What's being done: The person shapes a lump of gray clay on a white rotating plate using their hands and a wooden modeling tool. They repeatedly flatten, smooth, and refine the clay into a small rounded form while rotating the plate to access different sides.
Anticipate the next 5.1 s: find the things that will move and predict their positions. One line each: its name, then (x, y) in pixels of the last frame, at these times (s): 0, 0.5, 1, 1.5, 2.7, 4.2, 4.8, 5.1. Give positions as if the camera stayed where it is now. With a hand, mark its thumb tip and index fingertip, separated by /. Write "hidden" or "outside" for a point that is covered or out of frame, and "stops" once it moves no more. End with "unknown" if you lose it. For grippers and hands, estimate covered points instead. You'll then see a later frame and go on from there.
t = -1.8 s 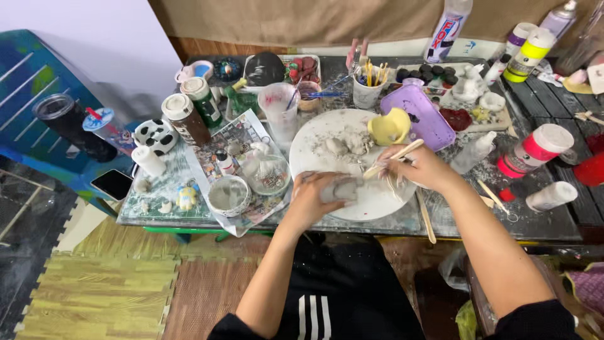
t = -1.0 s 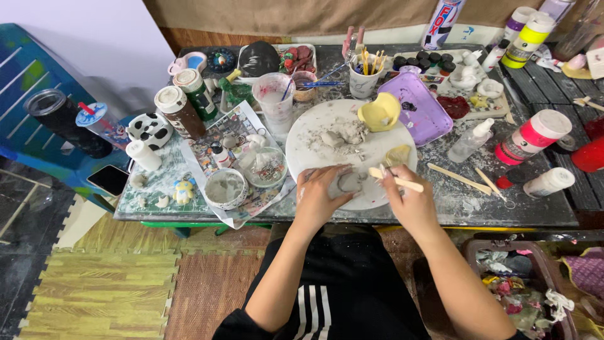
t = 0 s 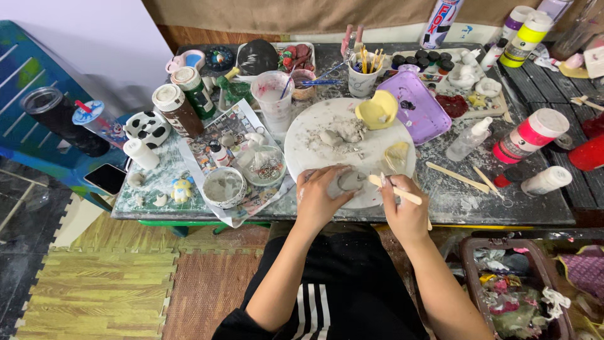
small rounded gray clay lump: (348, 180) (350, 184) (349, 183) (351, 184) (355, 183) (372, 184) stops
wooden modeling knife: (394, 190) (390, 193) (384, 193) (410, 187) (392, 182) (411, 187) (410, 175) (421, 171)
left hand: (355, 194)/(347, 169) (357, 196)/(348, 168) (358, 194)/(349, 173) (359, 195)/(350, 172) (363, 193)/(353, 171) (365, 199)/(373, 168) (370, 195)/(383, 163) (373, 194)/(377, 157)
right hand: (385, 182)/(387, 182) (380, 183)/(383, 183) (373, 189)/(379, 189) (399, 180)/(396, 179) (378, 175)/(379, 182) (403, 172)/(398, 174) (398, 161)/(393, 171) (419, 159)/(408, 164)

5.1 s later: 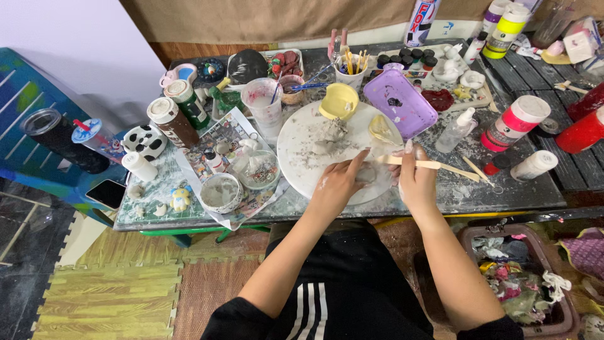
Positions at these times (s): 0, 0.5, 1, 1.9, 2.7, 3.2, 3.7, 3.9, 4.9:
wooden modeling knife: (409, 161) (393, 167) (396, 168) (391, 168) (401, 190) (402, 186) (407, 196) (422, 175) (392, 164)
left hand: (364, 187)/(365, 150) (366, 188)/(365, 148) (366, 186)/(365, 149) (366, 182)/(361, 143) (367, 194)/(360, 156) (363, 191)/(358, 164) (366, 190)/(363, 160) (357, 185)/(347, 155) (343, 175)/(345, 163)
right hand: (406, 150)/(396, 155) (388, 155)/(384, 152) (390, 155)/(385, 148) (382, 150)/(378, 160) (395, 180)/(395, 174) (395, 182)/(394, 186) (402, 180)/(400, 177) (424, 174)/(418, 164) (366, 171)/(382, 177)

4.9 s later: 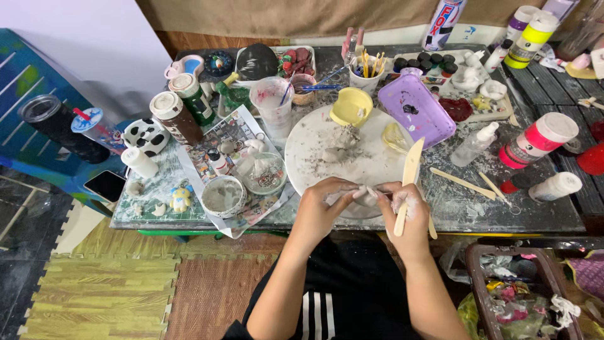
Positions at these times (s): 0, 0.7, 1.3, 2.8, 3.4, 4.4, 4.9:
wooden modeling knife: (408, 187) (398, 179) (401, 171) (402, 201) (398, 201) (402, 207) (415, 208)
left hand: (355, 195)/(357, 183) (359, 202)/(354, 201) (367, 199)/(367, 202) (362, 204)/(364, 198) (361, 201)/(359, 208) (359, 207)/(357, 188) (357, 214)/(357, 200)
right hand: (379, 192)/(396, 201) (375, 184)/(392, 194) (380, 178)/(396, 188) (364, 217)/(390, 217) (360, 218)/(383, 216) (361, 218)/(382, 218) (361, 216)/(387, 216)

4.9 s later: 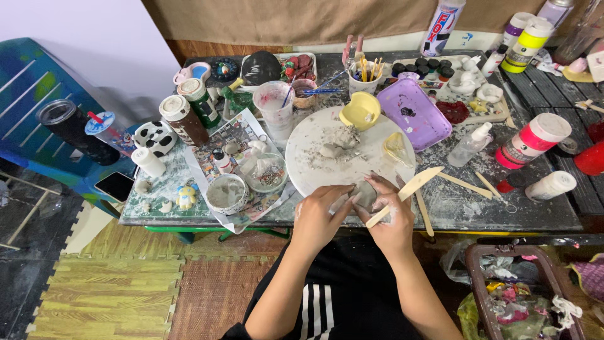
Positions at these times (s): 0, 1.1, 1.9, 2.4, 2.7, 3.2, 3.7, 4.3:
small rounded gray clay lump: (363, 195) (358, 189) (351, 186) (345, 185) (344, 183) (351, 183) stops
wooden modeling knife: (404, 196) (419, 195) (379, 168) (363, 157) (359, 147) (363, 155) (367, 145) (365, 137)
left hand: (350, 203)/(350, 190) (349, 203)/(330, 176) (351, 202)/(341, 167) (350, 198)/(326, 162) (348, 196)/(336, 168) stops
right hand: (354, 205)/(378, 204) (396, 195)/(400, 185) (371, 167)/(373, 169) (355, 162)/(356, 160) (349, 154)/(351, 155) (352, 153)/(356, 163) (356, 144)/(359, 161) (356, 146)/(357, 167)

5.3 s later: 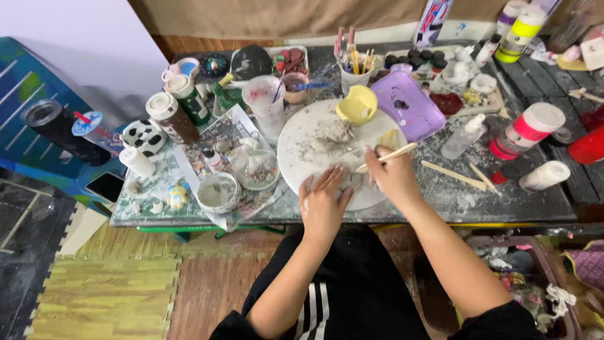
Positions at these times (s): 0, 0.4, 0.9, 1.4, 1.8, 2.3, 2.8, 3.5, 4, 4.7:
wooden modeling knife: (387, 157) (398, 154) (397, 177) (387, 185) (387, 176) (382, 185) (396, 204) (408, 209) (381, 220) (379, 211)
left hand: (350, 189)/(342, 168) (351, 189)/(342, 170) (339, 187)/(340, 168) (346, 194)/(339, 167) (346, 198)/(341, 170) (349, 195)/(344, 169) (353, 192)/(337, 165) (339, 185)/(352, 172) (343, 179)/(358, 170) (338, 187)/(354, 181)
right hand: (362, 151)/(369, 168) (377, 145)/(381, 158) (377, 166)/(377, 175) (370, 170)/(372, 176) (372, 167)/(374, 174) (365, 165)/(366, 166) (372, 178)/(372, 172) (378, 197)/(394, 189) (356, 202)/(365, 197) (349, 208)/(365, 194)

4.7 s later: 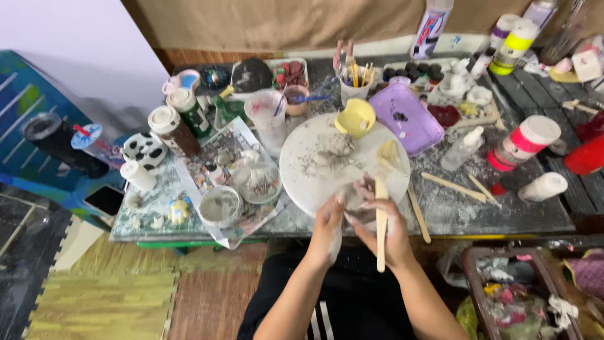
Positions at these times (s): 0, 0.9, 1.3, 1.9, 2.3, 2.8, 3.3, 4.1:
small rounded gray clay lump: (354, 198) (360, 202) (355, 197) (339, 201) (332, 184) (331, 191) (295, 176) (306, 174)
wooden modeling knife: (381, 225) (390, 218) (383, 217) (445, 233) (444, 195) (460, 185) hidden hidden
left hand: (341, 201)/(356, 194) (351, 205)/(358, 203) (331, 197)/(349, 196) (322, 188)/(347, 177) (317, 180)/(334, 174) (318, 180)/(333, 172) (279, 167)/(293, 155) (291, 171)/(304, 160)
right hand: (352, 221)/(368, 208) (357, 216)/(384, 207) (351, 214)/(376, 206) (442, 217)/(440, 202) (445, 196)/(445, 191) (480, 177)/(471, 180) (354, 146)/(357, 128) (280, 139)/(279, 119)

